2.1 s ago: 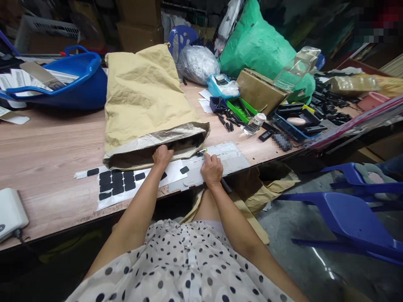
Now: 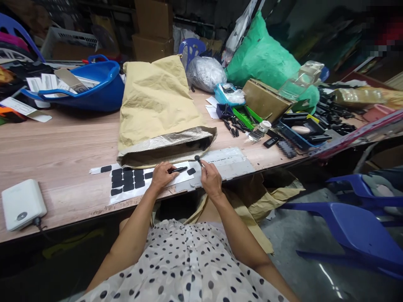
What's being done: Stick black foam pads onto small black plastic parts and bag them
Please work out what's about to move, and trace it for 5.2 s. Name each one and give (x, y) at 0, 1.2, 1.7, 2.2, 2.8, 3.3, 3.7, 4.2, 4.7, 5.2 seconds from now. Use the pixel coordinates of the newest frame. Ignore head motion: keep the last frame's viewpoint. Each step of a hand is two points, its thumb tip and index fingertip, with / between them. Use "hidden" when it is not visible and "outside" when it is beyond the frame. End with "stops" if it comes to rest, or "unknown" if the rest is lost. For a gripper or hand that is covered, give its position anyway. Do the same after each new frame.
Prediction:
long-handled tool with black tip: (202, 165) (213, 157) (211, 158) (211, 158) (211, 157) (212, 157) (191, 171) (183, 175) (195, 169) (216, 158)
small black plastic part: hidden hidden hidden hidden (172, 156) (175, 170) (178, 172) (174, 172) (179, 172) (178, 171)
left hand: (177, 172)/(176, 171) (179, 211)/(179, 210) (192, 146)/(190, 146) (187, 151)/(187, 149) (173, 160)/(175, 155) (174, 172)/(174, 169) (178, 174)/(177, 171) stops
right hand: (204, 168)/(199, 160) (215, 163)/(212, 157) (213, 164)/(211, 157) (212, 165)/(210, 158) (211, 164)/(210, 157) (213, 163)/(211, 158) (194, 174)/(188, 166) (186, 177)/(180, 169) (198, 172)/(191, 164) (216, 165)/(214, 158)

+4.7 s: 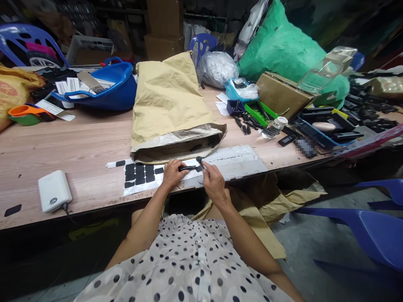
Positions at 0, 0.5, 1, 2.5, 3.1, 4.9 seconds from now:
long-handled tool with black tip: (203, 166) (224, 156) (223, 155) (207, 163) (198, 168) (219, 153)
small black plastic part: (187, 169) (186, 168) (190, 205) hidden hidden hidden
left hand: (187, 170)/(186, 168) (186, 169)/(185, 169) (186, 207)/(187, 208) (188, 170)/(188, 167) (187, 170)/(188, 168) (191, 214)/(192, 208)
right hand: (205, 170)/(199, 161) (224, 163)/(223, 156) (223, 162)/(222, 156) (209, 167)/(203, 160) (199, 171)/(194, 163) (219, 160)/(218, 154)

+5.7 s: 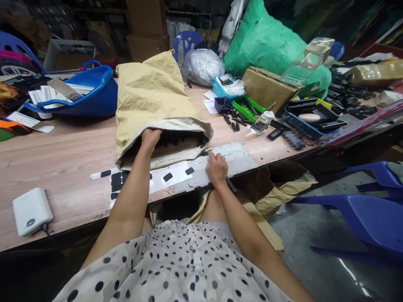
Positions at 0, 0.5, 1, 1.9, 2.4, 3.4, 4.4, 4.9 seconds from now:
long-handled tool with black tip: (210, 153) (210, 152) (211, 153) (210, 159) (183, 175) (212, 154) stops
right hand: (211, 160)/(209, 153) (210, 160)/(209, 153) (211, 159)/(210, 152) (209, 163)/(204, 156) (187, 177)/(180, 170) (214, 161)/(211, 155) (212, 162)/(211, 155) (211, 163)/(209, 156)

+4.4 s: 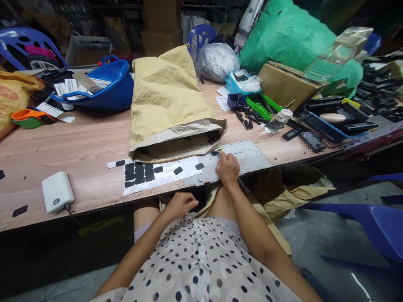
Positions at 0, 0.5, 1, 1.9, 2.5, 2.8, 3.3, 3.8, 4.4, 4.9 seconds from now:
long-handled tool with black tip: (221, 152) (220, 152) (219, 153) (220, 155) (221, 155) (220, 154) (219, 158) (199, 169) (201, 169) (218, 156)
small black plastic part: hidden hidden hidden hidden (177, 155) (189, 168) stops
right hand: (221, 160)/(219, 153) (219, 160)/(218, 153) (219, 161)/(217, 154) (219, 162)/(219, 156) (220, 161)/(219, 155) (220, 161)/(220, 155) (218, 163)/(215, 158) (199, 172)/(193, 163) (203, 171)/(196, 162) (221, 161)/(215, 154)

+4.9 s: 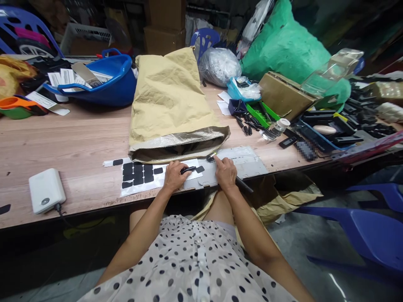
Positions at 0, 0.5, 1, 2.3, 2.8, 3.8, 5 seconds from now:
long-handled tool with black tip: (217, 159) (215, 158) (215, 157) (216, 157) (197, 169) (210, 163) (216, 156)
small black plastic part: (188, 169) (195, 183) (185, 205) hidden hidden hidden hidden
left hand: (189, 171)/(189, 169) (195, 185)/(195, 185) (186, 208)/(187, 208) (186, 171)/(185, 167) stops
right hand: (219, 164)/(213, 157) (217, 163)/(213, 154) (216, 163)/(212, 154) (216, 163)/(212, 155) (201, 172)/(194, 163) (212, 166)/(206, 158) (217, 162)/(214, 155)

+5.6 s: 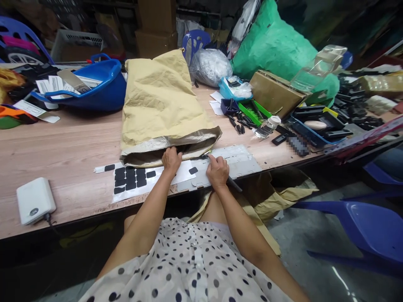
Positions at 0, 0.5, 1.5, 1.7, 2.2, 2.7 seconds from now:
long-handled tool with black tip: (210, 157) (210, 156) (193, 168) (194, 168) (206, 159) (206, 160)
left hand: (180, 153)/(178, 152) (179, 171)/(179, 169) (180, 170)/(181, 168) (181, 170)/(181, 168) (182, 170)/(183, 167) (183, 174)/(184, 173)
right hand: (212, 164)/(209, 155) (213, 162)/(209, 156) (196, 171)/(188, 163) (197, 171)/(190, 163) (210, 166)/(204, 159) (209, 165)/(204, 157)

